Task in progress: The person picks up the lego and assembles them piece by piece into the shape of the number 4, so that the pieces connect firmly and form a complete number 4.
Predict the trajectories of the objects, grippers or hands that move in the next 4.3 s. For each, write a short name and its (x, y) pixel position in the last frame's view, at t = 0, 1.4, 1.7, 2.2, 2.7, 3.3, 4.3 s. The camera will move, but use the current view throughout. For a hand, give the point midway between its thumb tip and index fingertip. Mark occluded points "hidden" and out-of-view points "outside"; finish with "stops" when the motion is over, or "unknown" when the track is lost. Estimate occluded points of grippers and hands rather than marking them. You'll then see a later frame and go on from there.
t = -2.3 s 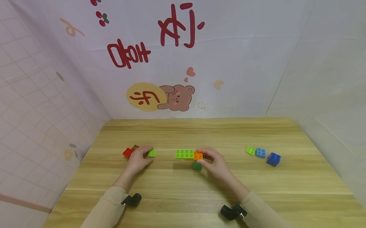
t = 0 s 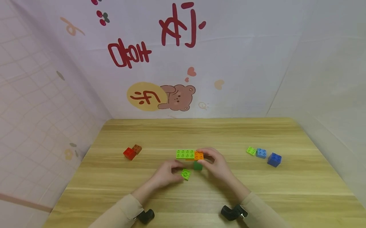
small lime green square brick: (186, 174) (176, 168) (173, 165) stops
left hand: (185, 175) (177, 169) (174, 167) (173, 166) (170, 160) (173, 165) (173, 167)

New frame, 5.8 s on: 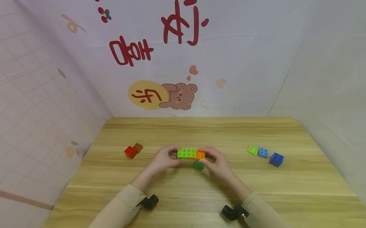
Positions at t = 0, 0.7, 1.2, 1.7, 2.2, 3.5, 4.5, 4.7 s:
light blue square brick: (263, 153) (263, 153) (263, 153) (263, 153) (263, 153) (263, 153) (272, 148) (270, 148)
right hand: (199, 156) (199, 156) (199, 157) (199, 156) (199, 156) (242, 150) (256, 148) (256, 148)

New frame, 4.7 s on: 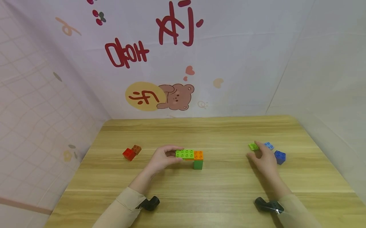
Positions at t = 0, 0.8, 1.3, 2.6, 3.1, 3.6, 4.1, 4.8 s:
small lime green square brick: (253, 147) (248, 149) (248, 150) (230, 153) (220, 152) (211, 151) (202, 153) (200, 154)
right hand: (254, 147) (250, 149) (249, 149) (231, 153) (221, 153) (211, 152) (202, 155) (199, 155)

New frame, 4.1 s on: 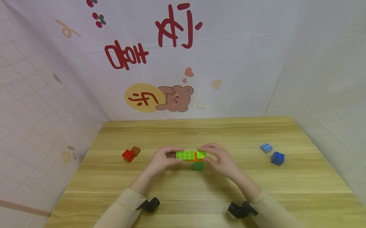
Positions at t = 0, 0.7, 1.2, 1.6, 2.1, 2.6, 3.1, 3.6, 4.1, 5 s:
right hand: (201, 156) (199, 156) (199, 156) (198, 157) (198, 157) (198, 158) (198, 157) (198, 157) (198, 158) (218, 162)

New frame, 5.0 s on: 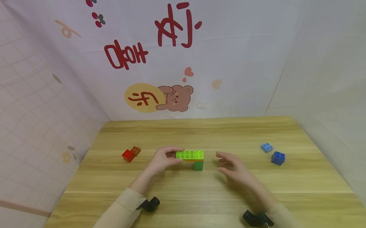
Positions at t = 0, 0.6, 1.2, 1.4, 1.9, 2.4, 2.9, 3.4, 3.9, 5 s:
dark blue square brick: (278, 158) (278, 158) (278, 158) (278, 158) (278, 158) (278, 157) (278, 158) (278, 158) (270, 159) (226, 155)
right hand: (218, 162) (256, 165) (284, 162) (286, 161) (287, 159) (283, 157) (282, 157) (282, 158) (273, 158) (228, 154)

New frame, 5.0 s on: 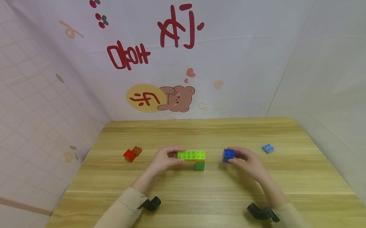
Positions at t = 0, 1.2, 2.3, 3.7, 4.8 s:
dark blue square brick: (228, 156) (203, 152) stops
left hand: (185, 157) (186, 157) (185, 157) (185, 157) (175, 155)
right hand: (229, 155) (203, 152) stops

